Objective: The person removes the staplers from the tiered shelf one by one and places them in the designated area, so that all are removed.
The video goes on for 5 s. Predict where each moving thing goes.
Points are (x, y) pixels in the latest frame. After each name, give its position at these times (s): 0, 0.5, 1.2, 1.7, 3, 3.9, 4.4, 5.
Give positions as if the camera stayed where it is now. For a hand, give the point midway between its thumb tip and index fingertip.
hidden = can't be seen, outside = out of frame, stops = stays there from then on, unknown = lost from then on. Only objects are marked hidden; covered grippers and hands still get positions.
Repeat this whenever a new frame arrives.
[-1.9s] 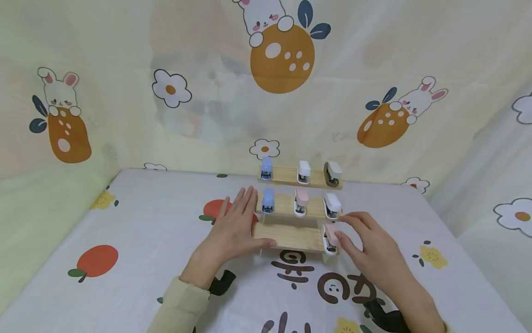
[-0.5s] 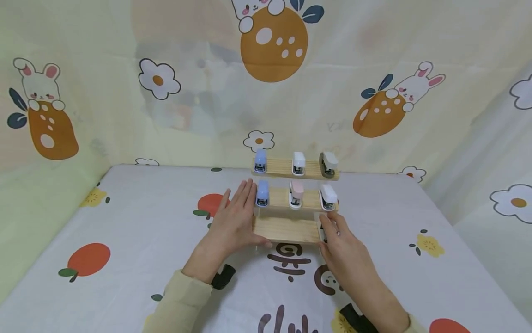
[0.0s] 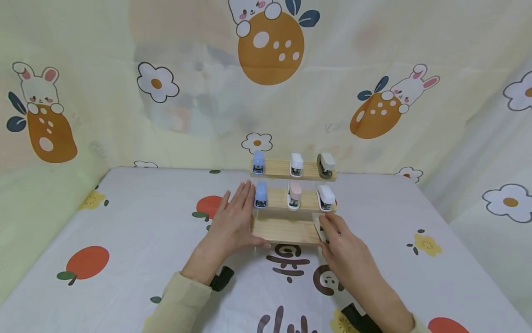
pink mini stapler: (322, 229) (338, 229) (361, 217) (354, 210) (351, 216) stops
right hand: (326, 228) (342, 225) (362, 213) (356, 206) (355, 214) (356, 206) (350, 199) (330, 198)

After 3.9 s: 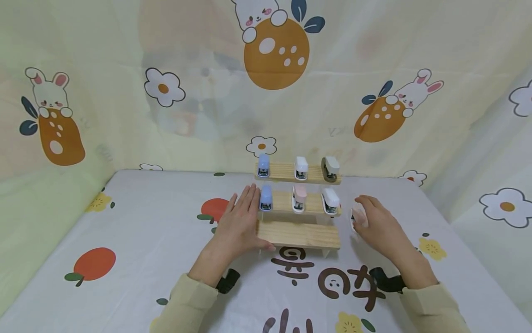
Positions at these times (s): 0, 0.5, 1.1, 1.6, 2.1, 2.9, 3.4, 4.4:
white mini stapler: (331, 201) (331, 201) (331, 201) (329, 203) (330, 204) (330, 204) (334, 204) (362, 201)
right hand: (360, 209) (354, 202) (335, 201) (330, 202) (333, 202) (334, 202) (338, 202) (361, 200)

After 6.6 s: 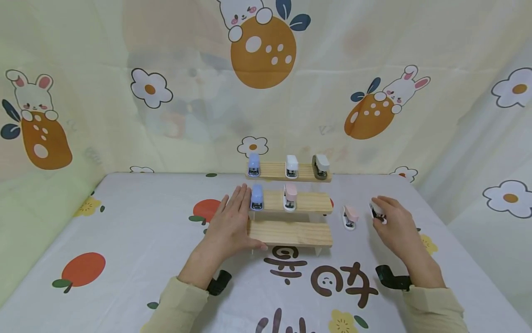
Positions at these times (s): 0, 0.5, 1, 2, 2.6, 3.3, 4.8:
right hand: (378, 208) (376, 213) (375, 217) (369, 204) (347, 202) (316, 198) (293, 197)

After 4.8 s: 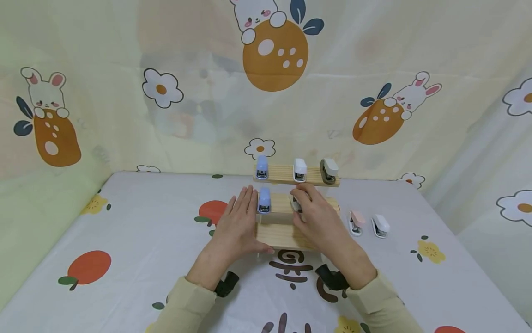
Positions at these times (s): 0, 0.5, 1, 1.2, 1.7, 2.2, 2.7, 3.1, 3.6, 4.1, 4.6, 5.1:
pink mini stapler: (297, 202) (297, 202) (302, 203) (306, 202) (317, 203) (339, 204) (355, 204) (373, 204) (386, 203) (396, 206) (400, 211) (406, 215)
right hand: (301, 200) (300, 200) (306, 201) (309, 201) (320, 201) (339, 201) (354, 201) (369, 200) (382, 199) (392, 201) (397, 204) (403, 210)

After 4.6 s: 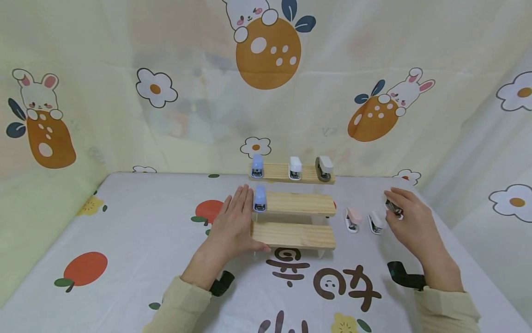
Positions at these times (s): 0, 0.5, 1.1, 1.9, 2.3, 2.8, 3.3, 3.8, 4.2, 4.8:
pink mini stapler: (394, 207) (401, 211) (403, 217) (400, 223) stops
right hand: (392, 200) (398, 206) (400, 213) (403, 219) (401, 221) (395, 207) (382, 201) (367, 200) (348, 199) (320, 198)

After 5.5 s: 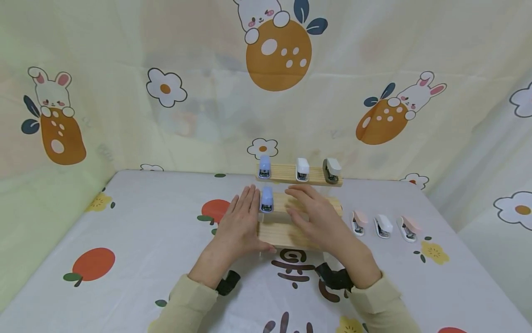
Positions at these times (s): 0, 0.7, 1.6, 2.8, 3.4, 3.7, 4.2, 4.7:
blue mini stapler: (267, 199) (266, 200) (274, 201) (296, 200) (310, 202) (315, 203) (325, 204) (336, 205)
right hand: (293, 200) (275, 200) (276, 201) (301, 199) (315, 201) (320, 202) (329, 203) (340, 205)

